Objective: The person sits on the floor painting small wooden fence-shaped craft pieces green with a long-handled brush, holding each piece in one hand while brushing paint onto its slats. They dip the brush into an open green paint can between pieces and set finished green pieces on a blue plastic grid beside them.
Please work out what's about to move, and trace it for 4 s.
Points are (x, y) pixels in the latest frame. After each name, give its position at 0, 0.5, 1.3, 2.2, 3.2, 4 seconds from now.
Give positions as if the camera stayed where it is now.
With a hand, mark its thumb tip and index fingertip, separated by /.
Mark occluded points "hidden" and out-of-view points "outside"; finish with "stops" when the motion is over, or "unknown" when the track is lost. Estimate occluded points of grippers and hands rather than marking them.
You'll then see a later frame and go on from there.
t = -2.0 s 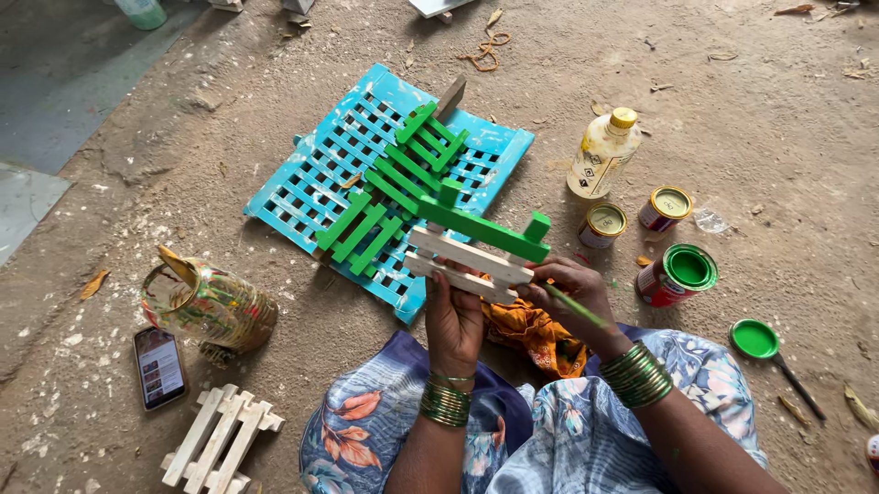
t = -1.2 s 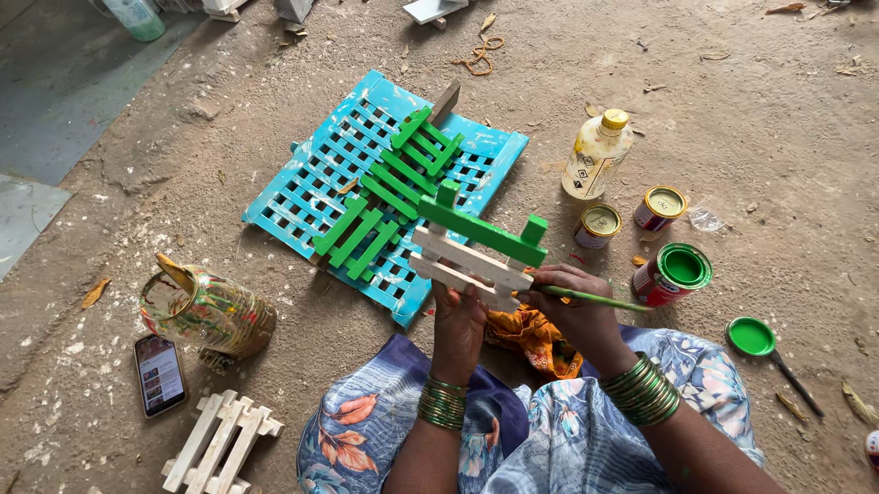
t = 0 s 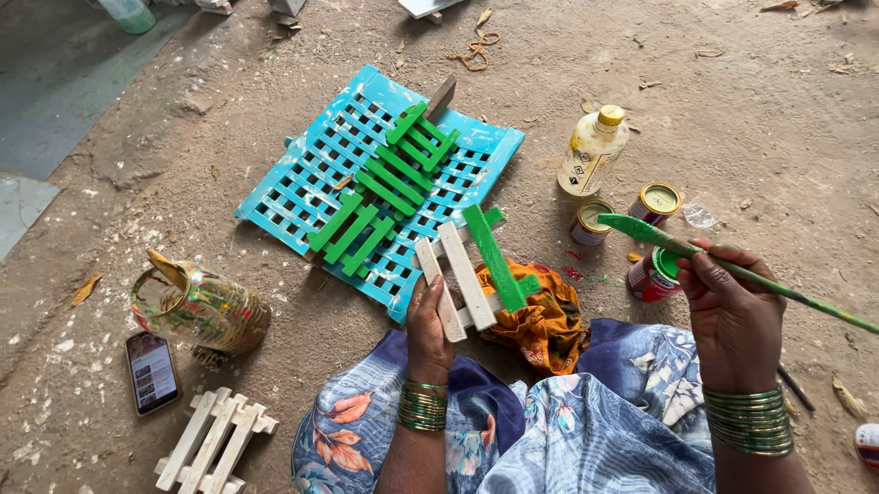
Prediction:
partly green wooden fence piece: (471, 272) (483, 277) (487, 279) (490, 281) (484, 279) (478, 274)
long-handled green paintbrush: (735, 270) (707, 304) (612, 296) (601, 313) (593, 312) (591, 315)
left hand: (434, 282)/(442, 264) (458, 278)/(458, 263) (483, 286)/(474, 268) (484, 287)/(476, 268) (474, 284)/(464, 267) (447, 277)/(450, 263)
right hand: (710, 260)/(716, 248) (651, 284)/(654, 272) (567, 285)/(569, 274) (562, 296)/(559, 286) (554, 290)/(555, 278) (550, 297)/(550, 289)

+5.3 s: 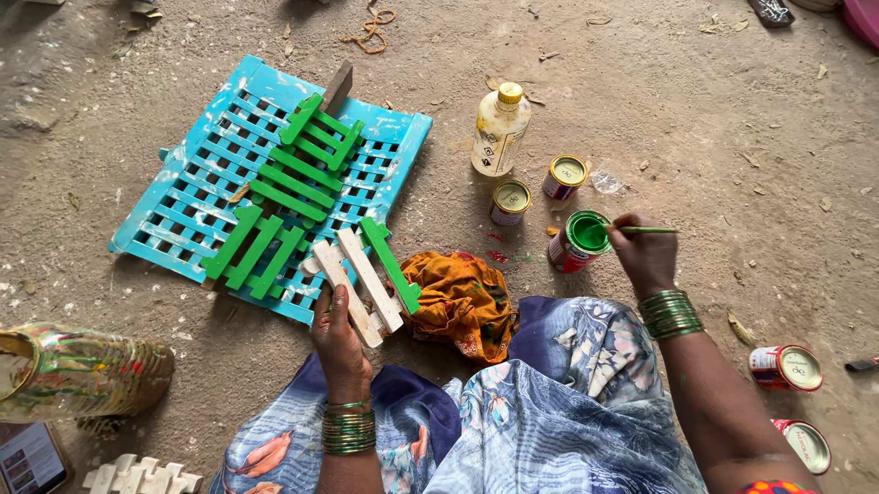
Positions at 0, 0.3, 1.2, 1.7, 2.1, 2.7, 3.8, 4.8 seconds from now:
partly green wooden fence piece: (367, 280) (373, 274) (410, 267) (404, 265) (409, 267) (393, 262) (388, 260) (378, 256)
long-handled green paintbrush: (632, 229) (630, 230) (518, 306) (525, 352) (521, 301) (532, 361) (533, 361) (508, 360)
left hand: (340, 289)/(339, 270) (352, 287)/(356, 271) (401, 274)/(398, 257) (394, 273)/(393, 254) (398, 275)/(397, 257) (384, 273)/(381, 254) (374, 272)/(375, 254) (342, 278)/(358, 260)
right hand: (597, 212)/(605, 211) (608, 222)/(616, 215) (478, 295)/(473, 284) (482, 342)/(477, 334) (477, 290)/(473, 281) (492, 352)/(486, 345) (481, 347)/(480, 339) (470, 340)/(466, 329)

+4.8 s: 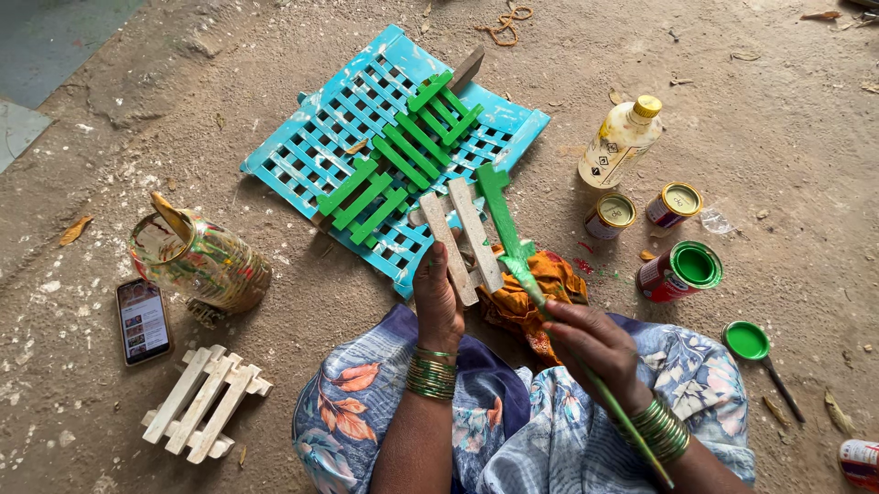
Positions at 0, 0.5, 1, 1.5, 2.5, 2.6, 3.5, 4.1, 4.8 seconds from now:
partly green wooden fence piece: (472, 235) (466, 233) (457, 232) (460, 233) (452, 233) (447, 238) (445, 244) (468, 245) (488, 247)
long-handled green paintbrush: (584, 366) (577, 370) (592, 379) (565, 372) (753, 308) (787, 306) (754, 275) (752, 282) (600, 301)
left hand: (436, 246)/(451, 234) (421, 247)/(445, 232) (413, 249)/(435, 233) (414, 253)/(437, 234) (410, 255)/(429, 231) (420, 251)/(418, 238) (405, 256)/(410, 245) (426, 252)/(437, 247) (458, 258)/(468, 252)
right hand: (547, 336)/(548, 324) (540, 337)/(541, 323) (555, 350)/(560, 337) (533, 347)/(534, 331) (706, 275)/(722, 275) (731, 264)/(750, 264) (722, 252)/(733, 248) (727, 269)/(730, 263) (547, 263)/(557, 248)

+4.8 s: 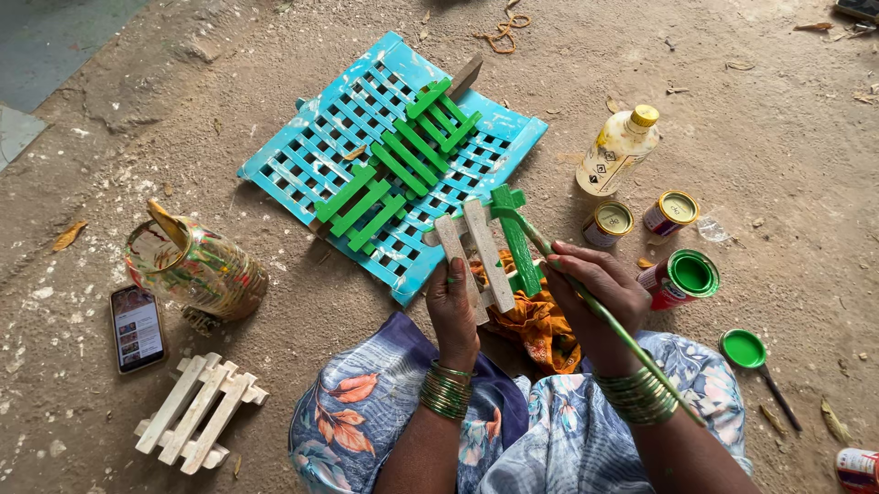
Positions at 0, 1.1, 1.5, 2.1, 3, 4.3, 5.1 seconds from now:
partly green wooden fence piece: (486, 254) (481, 252) (481, 251) (479, 252) (461, 247) (476, 255) (490, 262)
long-handled green paintbrush: (599, 310) (568, 316) (553, 303) (546, 298) (676, 333) (608, 334) (612, 358)
left hand: (456, 265)/(467, 260) (452, 263)/(466, 268) (464, 266)/(466, 255) (458, 271)/(463, 259) (417, 262)/(439, 245) (436, 260)/(451, 256) (458, 259)/(462, 251)
right hand: (546, 271)/(556, 256) (522, 274)/(528, 263) (510, 263)/(519, 253) (502, 261)/(510, 250) (600, 305)/(619, 290) (558, 303)/(565, 286) (552, 329)/(552, 320)

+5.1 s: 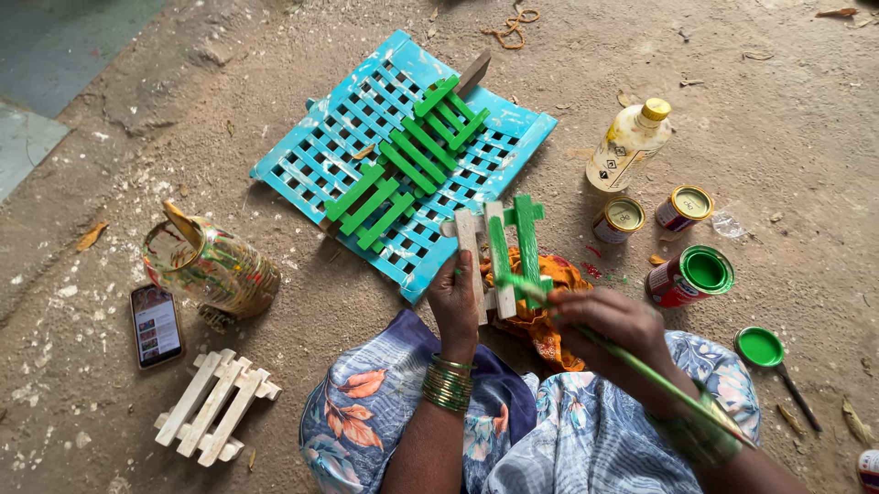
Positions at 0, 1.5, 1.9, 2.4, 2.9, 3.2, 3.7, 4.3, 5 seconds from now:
partly green wooden fence piece: (499, 259) (470, 265) (468, 260) (480, 261) (497, 260) (500, 257) (502, 255) (499, 254) (481, 245)
long-handled green paintbrush: (621, 355) (810, 296) (769, 273) (811, 268) (641, 288) (580, 300) (615, 312) (615, 315) (610, 370)
left hand: (466, 257)/(470, 248) (427, 265)/(436, 264) (431, 264)/(438, 262) (446, 265)/(451, 260) (458, 262)/(467, 252) (462, 261)/(471, 248) (463, 258)/(473, 247) (460, 257)/(470, 249) (441, 254)/(451, 245)
right hand: (560, 327)/(560, 317) (758, 268)/(773, 264) (723, 248)/(732, 244) (777, 249)/(786, 250) (600, 273)/(611, 264) (543, 276)/(549, 267) (565, 284)/(572, 275) (559, 285)/(563, 274) (562, 353)/(563, 343)

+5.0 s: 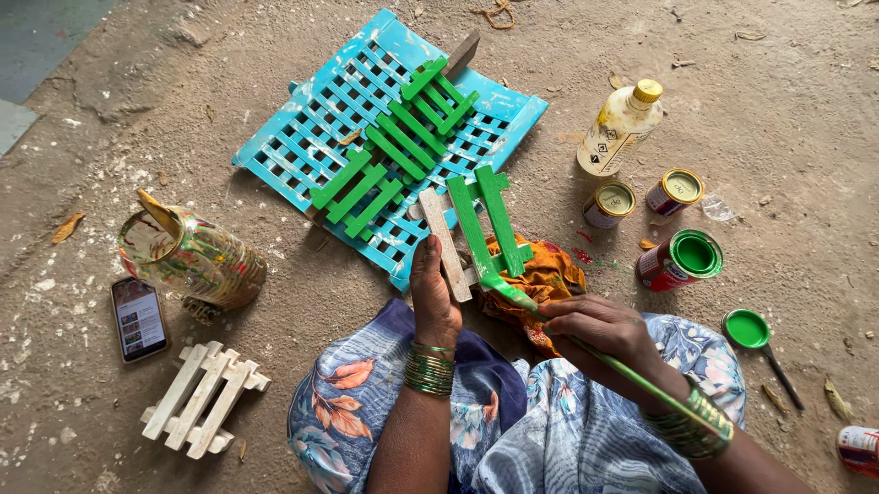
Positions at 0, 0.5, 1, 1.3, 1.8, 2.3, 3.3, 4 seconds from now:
long-handled green paintbrush: (600, 355) (586, 316) (584, 361) (611, 373) (625, 334) (665, 337) (718, 304) (620, 344)
left hand: (430, 241)/(440, 233) (438, 243)/(449, 236) (429, 239)/(438, 230) (416, 239)/(429, 225) (421, 239)/(430, 227) (432, 243)/(447, 234) (482, 263)/(467, 238) (481, 266)/(468, 241)
right hand: (552, 340)/(554, 329) (528, 296)/(531, 286) (537, 334)/(538, 326) (559, 347)/(561, 337) (562, 310)/(567, 299) (595, 310)/(613, 297) (682, 288)/(701, 282) (566, 320)/(574, 305)

